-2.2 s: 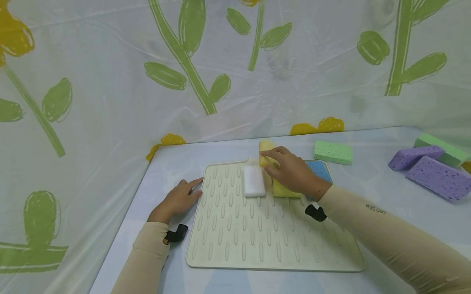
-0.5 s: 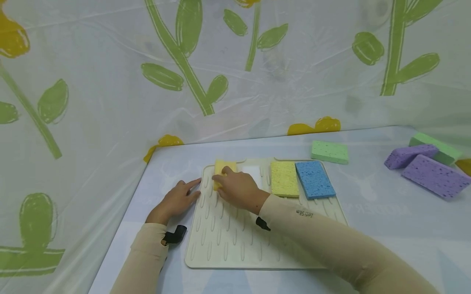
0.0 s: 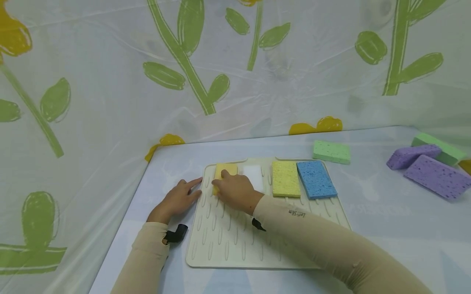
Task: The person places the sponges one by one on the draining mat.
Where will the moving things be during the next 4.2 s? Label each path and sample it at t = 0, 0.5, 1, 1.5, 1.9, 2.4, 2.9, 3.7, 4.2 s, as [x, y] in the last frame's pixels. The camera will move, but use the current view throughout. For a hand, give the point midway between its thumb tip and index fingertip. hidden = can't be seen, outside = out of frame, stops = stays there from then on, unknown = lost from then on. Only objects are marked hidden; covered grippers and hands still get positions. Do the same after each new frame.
right hand: [214, 189] [217, 192] [229, 186] [265, 175] [287, 162] [313, 151] [328, 149] [332, 151] [331, 152]

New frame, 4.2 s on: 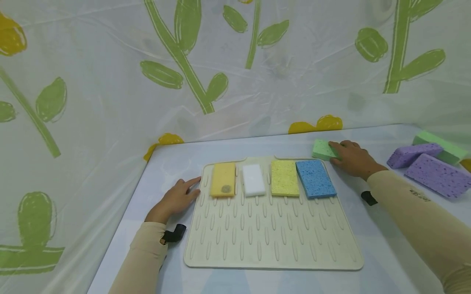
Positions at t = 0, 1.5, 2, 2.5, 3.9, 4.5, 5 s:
light green sponge: [330, 150] [331, 154] [313, 162] [297, 174] [242, 217] [219, 228] [215, 229]
right hand: [331, 151] [333, 157] [316, 165] [299, 179] [242, 220] [221, 231] [217, 229]

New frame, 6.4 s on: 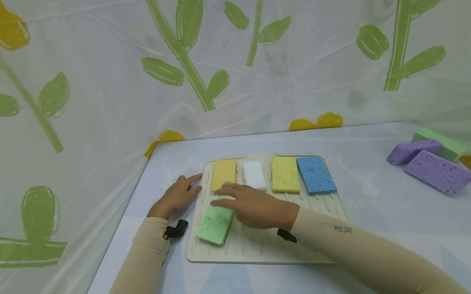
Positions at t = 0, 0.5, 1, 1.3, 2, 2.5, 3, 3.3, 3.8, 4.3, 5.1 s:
purple sponge: [438, 171] [438, 171] [438, 171] [438, 171] [438, 171] [438, 171] [441, 173] [440, 172] [440, 172] [436, 172] [404, 176]
right hand: [223, 208] [268, 184] [309, 171] [329, 169] [385, 164] [417, 164] [423, 168] [423, 172] [424, 172] [422, 172] [389, 175]

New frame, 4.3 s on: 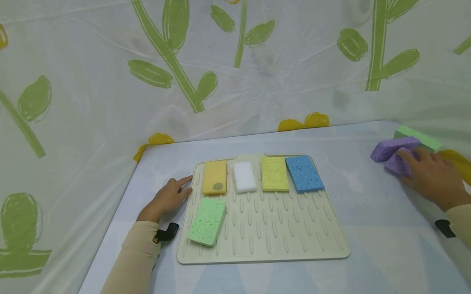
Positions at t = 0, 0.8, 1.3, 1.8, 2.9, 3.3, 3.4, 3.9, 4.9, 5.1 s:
purple sponge: [414, 167] [384, 171] [358, 174] [333, 178] [283, 196] [263, 208] [258, 211] [245, 222] stops
right hand: [403, 167] [372, 171] [348, 176] [325, 178] [277, 202] [260, 214] [256, 217] [243, 226] [237, 232] [238, 232]

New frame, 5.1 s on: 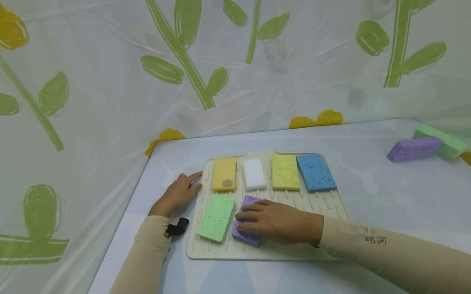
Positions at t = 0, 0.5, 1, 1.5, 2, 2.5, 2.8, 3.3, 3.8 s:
right hand: [247, 230] [247, 230] [261, 230] [277, 207] [301, 179] [323, 163] [336, 156] [376, 150] [393, 146]

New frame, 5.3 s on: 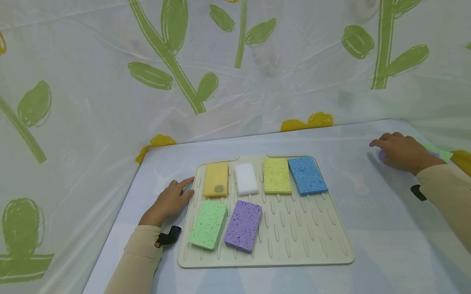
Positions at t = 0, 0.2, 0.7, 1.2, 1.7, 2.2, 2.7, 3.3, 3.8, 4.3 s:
purple sponge: [406, 154] [405, 154] [402, 155] [397, 155] [386, 155] [382, 158] [379, 169] [379, 174] [365, 173] [344, 179]
right hand: [378, 152] [379, 153] [381, 151] [377, 152] [366, 156] [370, 160] [363, 172] [368, 175] [355, 175] [335, 182]

